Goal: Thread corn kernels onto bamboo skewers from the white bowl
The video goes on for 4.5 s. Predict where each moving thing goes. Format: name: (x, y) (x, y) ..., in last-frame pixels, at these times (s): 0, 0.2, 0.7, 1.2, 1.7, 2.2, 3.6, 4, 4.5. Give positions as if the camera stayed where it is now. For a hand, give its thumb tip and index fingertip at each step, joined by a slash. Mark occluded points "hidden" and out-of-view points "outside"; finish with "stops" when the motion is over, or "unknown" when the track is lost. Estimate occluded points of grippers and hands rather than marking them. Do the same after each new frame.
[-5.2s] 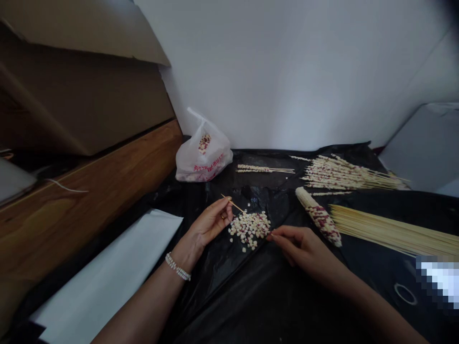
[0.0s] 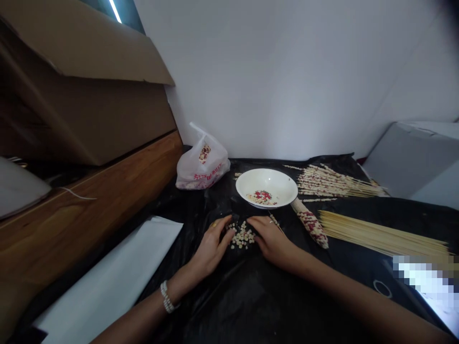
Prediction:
pile of loose corn kernels: (242, 235) (241, 235) (237, 240) (253, 242) stops
left hand: (233, 232)/(234, 218) (237, 252)/(235, 227) (235, 222)/(234, 230) (250, 186)/(247, 195) (246, 195)/(247, 198) (216, 226)/(216, 229) (213, 219)/(217, 215) stops
right hand: (257, 239)/(246, 222) (253, 246)/(250, 228) (232, 236)/(233, 231) (246, 196)/(244, 196) (260, 206)/(254, 210) (240, 222)/(238, 227) (239, 236)/(241, 233) (238, 243)/(242, 245) (247, 225)/(250, 233)

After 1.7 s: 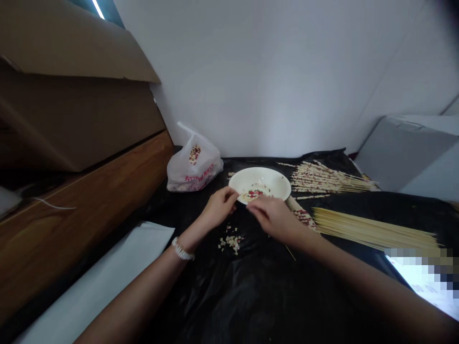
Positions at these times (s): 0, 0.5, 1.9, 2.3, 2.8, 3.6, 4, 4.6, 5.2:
white bowl with red flower pattern: (260, 184) (260, 184) (260, 184) (260, 184) (260, 184) (258, 185) (242, 204) (247, 209) (247, 209)
bamboo skewer with corn kernels: (290, 252) (290, 252) (290, 252) (290, 252) (283, 242) (274, 227) (315, 206) (276, 207) (275, 210)
left hand: (239, 197)/(240, 199) (209, 229)/(209, 233) (206, 223)/(210, 218) (206, 224)/(210, 219) (207, 223)/(209, 221) (238, 194)/(238, 185) (215, 210)/(218, 201) (229, 206)/(231, 202) (239, 216)/(240, 216)
right hand: (252, 208)/(247, 212) (233, 224)/(232, 230) (232, 239)/(235, 236) (232, 246)/(236, 248) (240, 228)/(244, 235) (277, 232)/(276, 234) (315, 214)/(316, 220) (287, 215)/(278, 213) (283, 217)/(276, 213)

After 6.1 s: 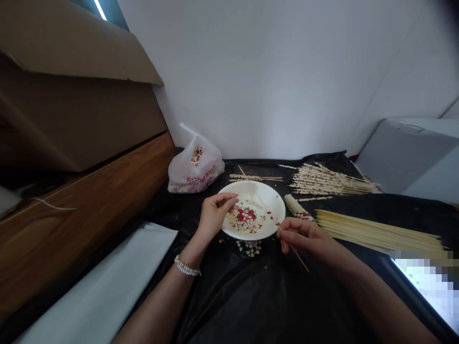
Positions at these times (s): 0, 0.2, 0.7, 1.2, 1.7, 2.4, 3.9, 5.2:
white bowl with red flower pattern: (251, 209) (251, 209) (251, 209) (251, 209) (251, 209) (251, 209) (251, 209) (259, 205)
bamboo skewer with corn kernels: (273, 219) (271, 233) (267, 237) (268, 238) (267, 239) (265, 243) (274, 229) (299, 201)
left hand: (239, 200)/(238, 197) (232, 194)/(230, 191) (224, 190)/(223, 186) (225, 191)/(223, 188) (226, 191)/(224, 188) (224, 194)/(224, 188) (248, 208)/(250, 200) (228, 198)/(232, 184)
right hand: (279, 231)/(279, 239) (275, 239)/(275, 246) (272, 245)/(267, 251) (272, 244)/(267, 251) (271, 245)/(266, 252) (268, 249)/(264, 256) (271, 227)/(268, 232) (295, 207)/(293, 206)

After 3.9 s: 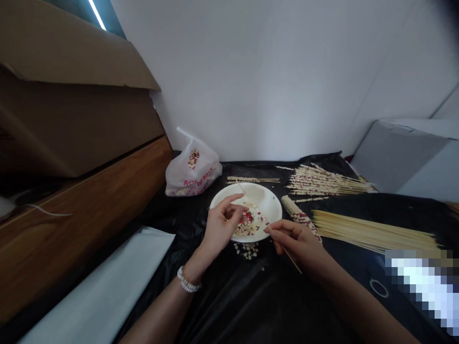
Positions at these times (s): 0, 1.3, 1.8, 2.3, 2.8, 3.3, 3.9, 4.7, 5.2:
white bowl with red flower pattern: (247, 212) (254, 207) (266, 198) (235, 198) (231, 202) (227, 199) stops
bamboo skewer with corn kernels: (270, 230) (295, 202) (294, 203) (281, 217) (279, 228) stops
pile of loose corn kernels: (247, 249) (247, 249) (247, 249) (247, 249) (247, 248) (242, 259) (226, 276) (221, 301) (216, 316)
left hand: (244, 210)/(247, 202) (224, 201)/(227, 186) (228, 214)/(242, 209) (211, 202)/(203, 193) (210, 204)/(203, 198) (206, 204)/(199, 199) stops
right hand: (267, 229)/(265, 234) (291, 208)/(290, 207) (290, 209)/(288, 207) (281, 222)/(277, 219) (259, 238)/(250, 227) (249, 241)/(240, 232) (227, 276)/(223, 278) (220, 316)/(211, 274) outside/(201, 302)

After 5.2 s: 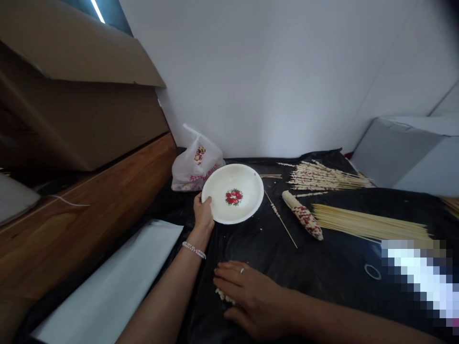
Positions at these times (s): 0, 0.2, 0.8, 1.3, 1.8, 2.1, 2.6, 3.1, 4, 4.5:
white bowl with red flower pattern: (232, 193) (234, 196) (248, 207) (250, 212) stops
purple and white corn cob: (303, 215) (303, 215) (300, 205) (272, 187) (263, 202) stops
pile of loose corn kernels: (225, 294) (233, 292) (243, 292) stops
left hand: (212, 198)/(205, 192) (213, 197)/(206, 191) (225, 196)/(219, 186) (232, 186)/(231, 183) (242, 184)/(246, 203) (253, 187)/(249, 202) (250, 187)/(246, 205) (251, 189)/(245, 208) (250, 191)/(248, 201) (258, 193)/(251, 211)
right hand: (224, 323)/(211, 283) (244, 304)/(227, 274) (300, 206)/(304, 207) (280, 198)/(279, 179) (264, 214)/(264, 194) (266, 218)/(261, 197) stops

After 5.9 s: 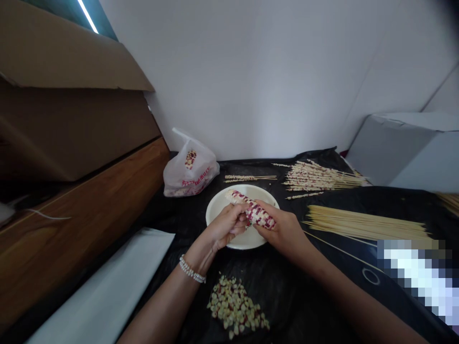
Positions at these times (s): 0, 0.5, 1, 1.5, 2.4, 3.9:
left hand: (252, 207)/(242, 215) (256, 203)/(249, 215) (249, 196)/(248, 215) unknown

